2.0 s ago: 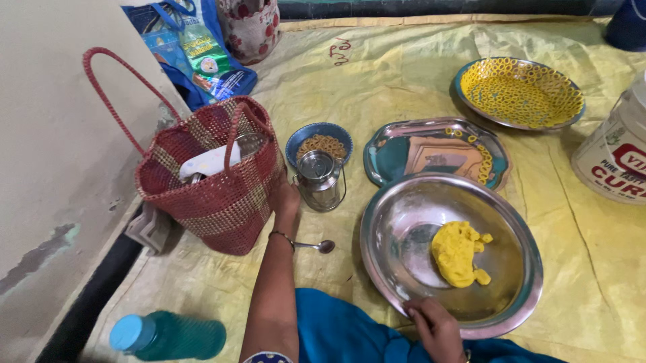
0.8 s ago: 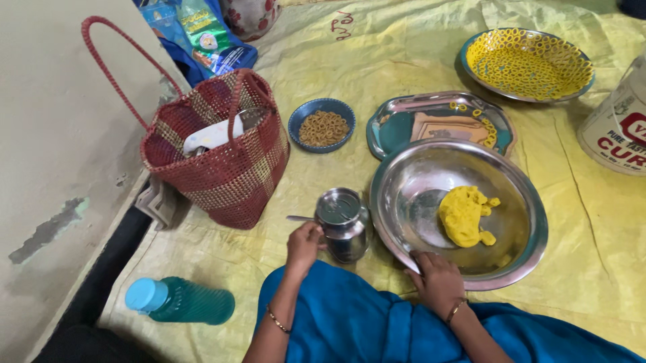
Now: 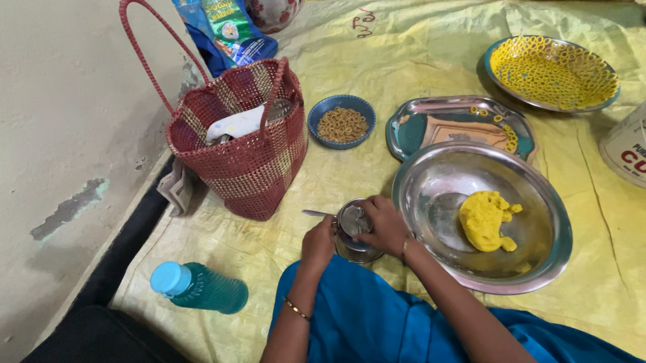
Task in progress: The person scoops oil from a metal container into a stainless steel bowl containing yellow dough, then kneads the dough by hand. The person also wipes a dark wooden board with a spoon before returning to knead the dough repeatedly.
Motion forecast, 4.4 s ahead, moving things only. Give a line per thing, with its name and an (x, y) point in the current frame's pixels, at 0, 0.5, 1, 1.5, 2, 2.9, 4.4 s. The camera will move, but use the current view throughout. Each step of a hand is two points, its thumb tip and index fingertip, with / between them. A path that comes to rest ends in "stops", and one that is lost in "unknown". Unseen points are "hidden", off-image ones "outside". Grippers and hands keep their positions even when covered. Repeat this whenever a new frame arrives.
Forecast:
round steel can lid: (355, 219) (361, 220) (363, 216) (401, 198) (343, 192) (318, 192) (320, 195)
left hand: (333, 227)/(335, 220) (336, 226)/(340, 207) (336, 224)/(338, 209) (339, 222)/(323, 206) (323, 203)/(328, 191) (305, 204)/(306, 197) (309, 205)/(309, 198)
right hand: (360, 240)/(356, 206) (366, 204)/(360, 191) (369, 196)/(362, 193) (422, 192)/(419, 187) (379, 210)/(382, 207) (364, 234)/(365, 232) (408, 219)/(408, 214)

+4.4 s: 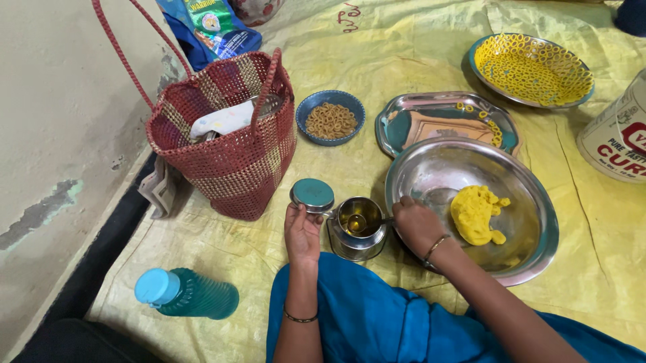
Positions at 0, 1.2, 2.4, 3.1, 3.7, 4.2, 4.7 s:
small steel oil ladle: (376, 223) (369, 230) (509, 216) (554, 196) (585, 187) (549, 190) (557, 185)
right hand: (402, 218)/(402, 213) (388, 270)/(394, 264) (534, 266)/(526, 256) (561, 249)/(556, 241) (583, 237)/(581, 234) (555, 251)/(553, 244) (555, 248)/(556, 243)

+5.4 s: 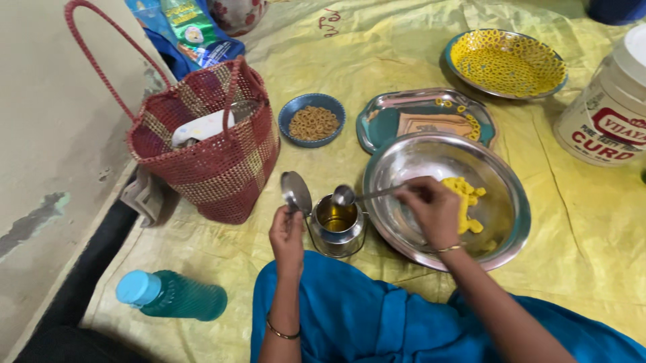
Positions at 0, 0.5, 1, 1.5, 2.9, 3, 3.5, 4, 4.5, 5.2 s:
round steel can lid: (296, 193) (303, 201) (284, 209) (285, 210) (291, 211) (290, 211) (292, 211) (322, 211) (314, 208) (290, 210)
small steel oil ladle: (369, 195) (330, 221) (336, 217) (355, 210) (486, 185) (475, 182) (463, 159) (448, 205) (353, 208) (341, 211)
left hand: (300, 212)/(298, 206) (303, 223)/(302, 212) (289, 228)/(285, 217) (291, 229)/(288, 220) (294, 230)/(293, 222) (296, 230)/(295, 222) (297, 231)/(295, 221) (322, 237)/(322, 228) (316, 234)/(315, 226) (280, 230)/(279, 226)
right hand: (401, 194)/(408, 187) (334, 219)/(335, 214) (340, 212)/(346, 205) (368, 213)/(377, 205) (496, 223)/(495, 219) (485, 221)/(486, 217) (474, 203)/(479, 199) (484, 211)/(491, 208) (366, 207)/(376, 199) (349, 205)/(356, 195)

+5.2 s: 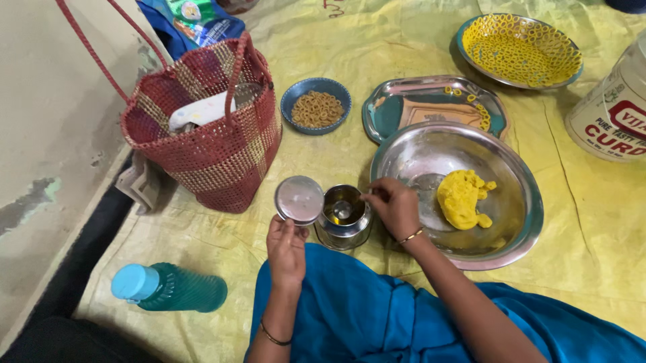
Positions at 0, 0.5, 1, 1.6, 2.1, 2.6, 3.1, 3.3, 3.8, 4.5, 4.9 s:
small steel oil can: (344, 218) (344, 218) (344, 218) (344, 218) (344, 218) (344, 218) (344, 218) (344, 218) (347, 218) (345, 211) (328, 157)
round steel can lid: (300, 200) (311, 199) (326, 205) (336, 206) (305, 198) (334, 197) (345, 205) (349, 205) (348, 206) (342, 194) (325, 139)
small steel oil ladle: (355, 203) (348, 176) (349, 174) (360, 176) (362, 194) (366, 202) hidden hidden hidden hidden hidden
left hand: (289, 221)/(288, 216) (300, 217)/(300, 210) (309, 221)/(311, 217) (317, 222)/(318, 217) (294, 218)/(294, 208) (328, 221)/(327, 211) (337, 230)/(341, 227) (360, 233)/(351, 219) (372, 228)/(363, 190) (355, 217)/(358, 181) (340, 155)/(332, 123)
right hand: (364, 197)/(372, 187) (375, 161)/(380, 151) (376, 160)/(380, 152) (390, 161)/(395, 153) (374, 185)/(381, 176) (362, 205)/(365, 195) (413, 219)/(414, 213) (417, 223)/(417, 218) (430, 223)/(430, 218) (439, 221)/(439, 217) (462, 211)/(464, 207)

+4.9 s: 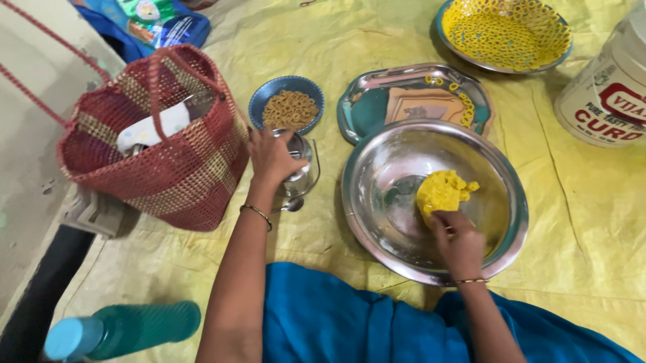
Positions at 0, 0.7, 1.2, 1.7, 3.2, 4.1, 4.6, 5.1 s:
large steel bowl with yellow dough: (435, 202) (429, 202) (493, 212) (559, 236) (546, 217) stops
small steel spoon: (286, 207) (286, 207) (286, 207) (286, 207) (282, 210) (299, 222) (370, 218) (448, 225)
left hand: (305, 163)/(294, 129) (339, 177)/(303, 158) (416, 222)/(416, 216) (476, 237)/(471, 233) (277, 212)/(279, 206) (309, 216)/(308, 216) (377, 227)/(378, 230) (365, 240)/(348, 229)
right hand: (436, 218)/(438, 213) (511, 213)/(549, 206) (566, 228)/(576, 236) (630, 253)/outside (376, 245)/(379, 222) (365, 264)/(361, 255) (377, 259)/(381, 233) (450, 241)/(448, 229)

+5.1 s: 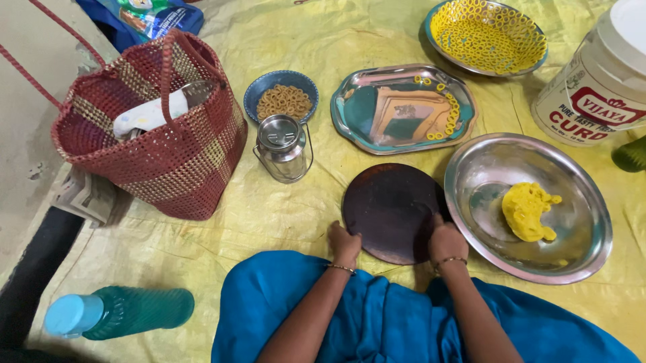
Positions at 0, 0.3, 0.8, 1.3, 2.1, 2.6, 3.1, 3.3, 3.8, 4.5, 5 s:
small steel spoon: (436, 217) (440, 224) (450, 230) (446, 231) (410, 212) (393, 217) (373, 216) (371, 211) (373, 200) (375, 190) (389, 197)
left hand: (357, 230)/(341, 219) (359, 240)/(350, 224) (397, 305)/(396, 305) (406, 313)/(399, 307) (351, 230)/(340, 222) stops
right hand: (438, 231)/(436, 220) (442, 245)/(445, 240) (457, 243)/(456, 240) (458, 248)/(454, 235) (420, 237)/(416, 217) (408, 230)/(403, 215) (399, 227)/(388, 212) (400, 221)/(387, 205) (401, 212)/(391, 197) (396, 201)/(392, 191) (412, 205)/(413, 203)

